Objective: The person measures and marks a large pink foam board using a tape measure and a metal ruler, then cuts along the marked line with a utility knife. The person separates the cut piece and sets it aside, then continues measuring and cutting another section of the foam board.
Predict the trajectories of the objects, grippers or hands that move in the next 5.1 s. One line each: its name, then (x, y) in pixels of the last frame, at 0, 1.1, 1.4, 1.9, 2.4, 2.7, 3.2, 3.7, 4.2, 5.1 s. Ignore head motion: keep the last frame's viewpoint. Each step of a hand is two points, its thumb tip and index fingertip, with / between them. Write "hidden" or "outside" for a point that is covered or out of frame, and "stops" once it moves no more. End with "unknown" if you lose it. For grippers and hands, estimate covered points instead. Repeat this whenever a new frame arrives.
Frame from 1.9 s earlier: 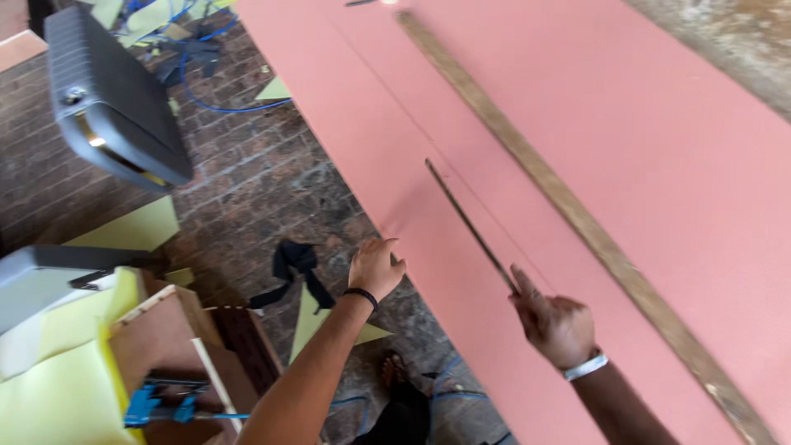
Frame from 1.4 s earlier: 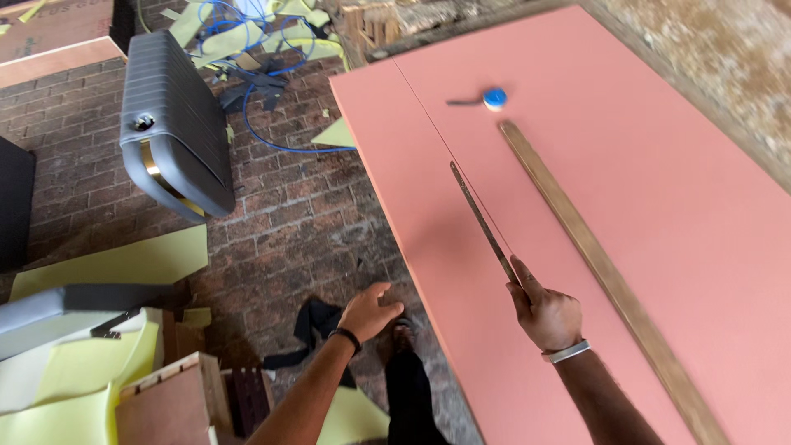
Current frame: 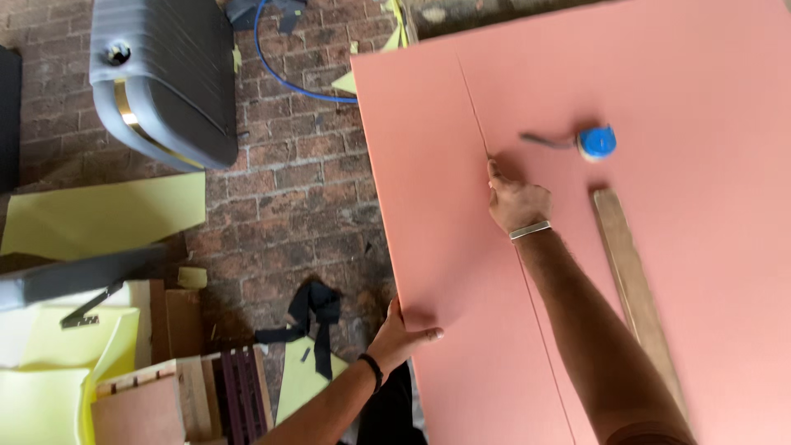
long flat metal ruler blade: (489, 161) outside outside outside outside outside outside outside outside (409, 109)
long pink foam strip: (476, 334) (476, 334) (476, 334) (476, 334) (476, 334) (476, 334) (473, 342) (465, 377) (446, 364) (399, 309)
left hand: (445, 333)/(407, 295) outside outside outside outside outside outside outside (404, 414)/(423, 406) (331, 266)/(323, 278)
right hand: (495, 190)/(490, 167) outside outside outside outside outside outside outside outside (434, 158)/(433, 135)

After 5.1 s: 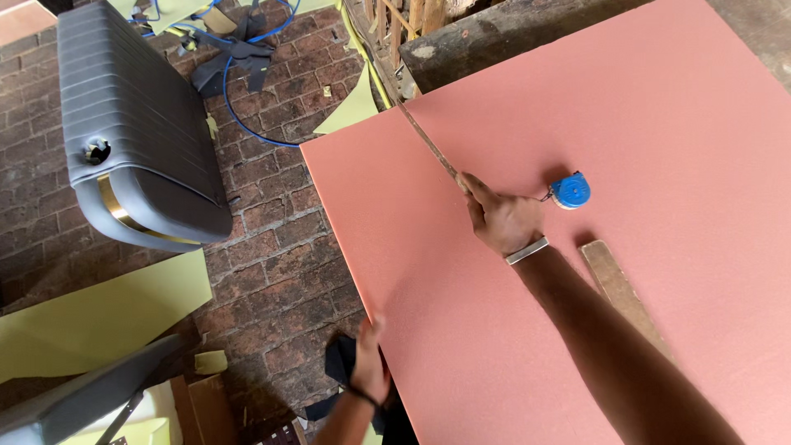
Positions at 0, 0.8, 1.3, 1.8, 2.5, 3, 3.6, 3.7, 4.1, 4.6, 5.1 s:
long flat metal ruler blade: (436, 151) (425, 128) (431, 150) (444, 171) (513, 302) (589, 412) (604, 442) (590, 433) outside outside outside
long pink foam strip: (451, 340) (443, 319) (443, 311) (444, 322) (470, 384) outside outside outside outside outside outside
left hand: (378, 314)/(364, 322) (374, 278)/(369, 279) (375, 271)/(373, 275) (377, 270)/(371, 276) (377, 278)/(363, 275) (448, 388)/(399, 340) (467, 443)/(418, 380) (465, 443)/(418, 379) outside/(431, 438) outside/(437, 439) outside
right hand: (469, 194)/(465, 173) (441, 159)/(441, 142) (451, 176)/(441, 159) (454, 188)/(448, 175) (532, 331)/(519, 307) (611, 442)/(597, 414) outside/(598, 440) outside/(590, 430) outside outside outside

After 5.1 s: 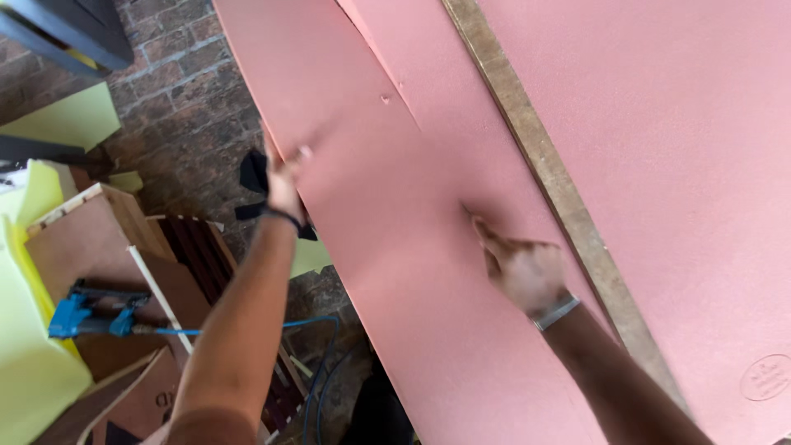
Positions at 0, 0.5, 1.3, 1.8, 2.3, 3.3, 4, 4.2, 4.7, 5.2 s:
long flat metal ruler blade: (471, 214) (514, 286) (581, 430) outside outside (508, 371) (314, 246) (259, 226) outside outside
long pink foam strip: (365, 179) (388, 234) (437, 316) (429, 305) (432, 313) (299, 351) outside outside outside outside
left hand: (315, 159)/(270, 125) (336, 200)/(300, 165) (402, 335)/(360, 281) (388, 323)/(348, 271) (387, 326)/(353, 266) (254, 316)/(233, 260) outside/(137, 376) (80, 443)/(58, 374) outside outside
right hand: (489, 241)/(477, 220) (535, 309)/(517, 285) outside/(579, 431) outside outside (547, 443)/(544, 419) (347, 296)/(342, 288) (284, 269)/(283, 257) outside outside

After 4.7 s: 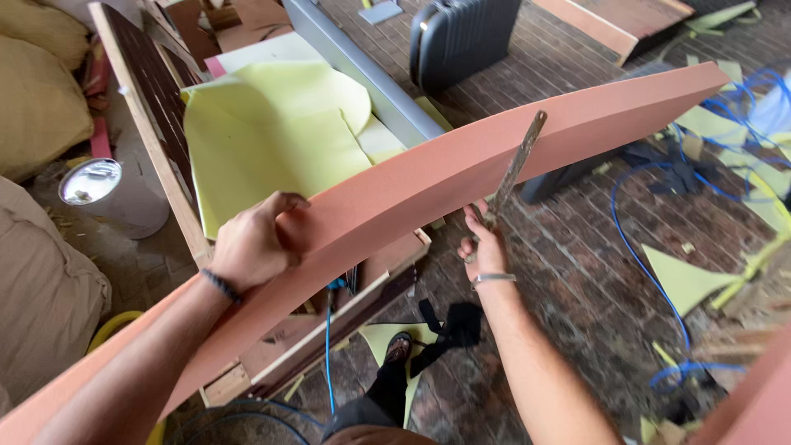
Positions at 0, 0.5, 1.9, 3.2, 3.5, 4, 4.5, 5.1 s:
long flat metal ruler blade: (515, 171) (409, 87) hidden outside outside outside outside hidden
long wooden straightedge: hidden hidden outside outside outside outside (763, 319) (777, 315)
long pink foam strip: (358, 216) (292, 142) hidden hidden hidden hidden hidden hidden
left hand: (291, 253)/(304, 204) (235, 200)/(246, 183) (677, 356)/(694, 360) (738, 340)/(725, 338) (770, 303)/(770, 307) (766, 280)/(760, 281) (752, 298)/(747, 296) (790, 256)/outside
right hand: (470, 221)/(479, 203) (402, 158)/(397, 146) outside outside outside outside (761, 326)/(751, 320) (777, 317)/(780, 335)

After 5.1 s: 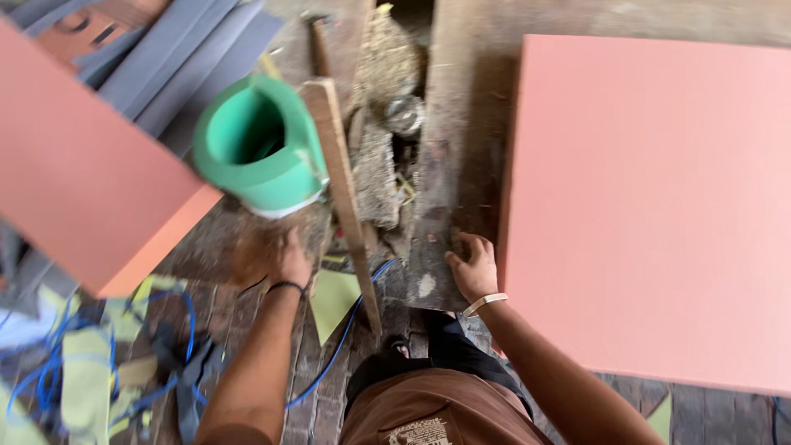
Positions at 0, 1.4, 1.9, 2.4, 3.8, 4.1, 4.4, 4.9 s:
large pink foam board: (667, 216) outside outside outside outside (708, 115) (746, 140) (712, 155)
left hand: (303, 251)/(293, 221) (777, 233)/(780, 192) outside outside outside outside/(779, 250) (782, 243)/(735, 241) (736, 258)/(706, 259)
right hand: (451, 252)/(465, 235) outside outside outside unknown

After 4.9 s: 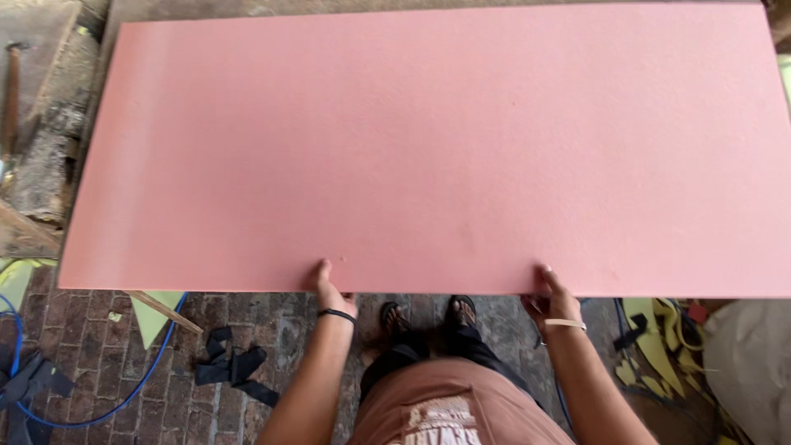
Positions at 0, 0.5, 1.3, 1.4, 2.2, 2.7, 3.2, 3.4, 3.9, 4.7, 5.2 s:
long flat metal ruler blade: hidden hidden hidden hidden hidden (148, 208) outside outside outside outside outside
large pink foam board: (433, 151) (370, 123) (370, 123) (370, 123) (370, 123) (370, 123) (370, 123) (370, 123) hidden hidden hidden
left hand: (321, 261)/(331, 262) (318, 268)/(318, 273) (158, 396)/(169, 392) (135, 403)/(146, 400) (5, 304)/(4, 300) (17, 248)/(12, 238) outside outside outside outside outside
right hand: (546, 271)/(540, 278) (533, 270)/(524, 283) (217, 287)/(220, 286) (179, 301)/(184, 299) (101, 212)/(110, 176) (131, 175)/(142, 156) outside outside outside outside outside

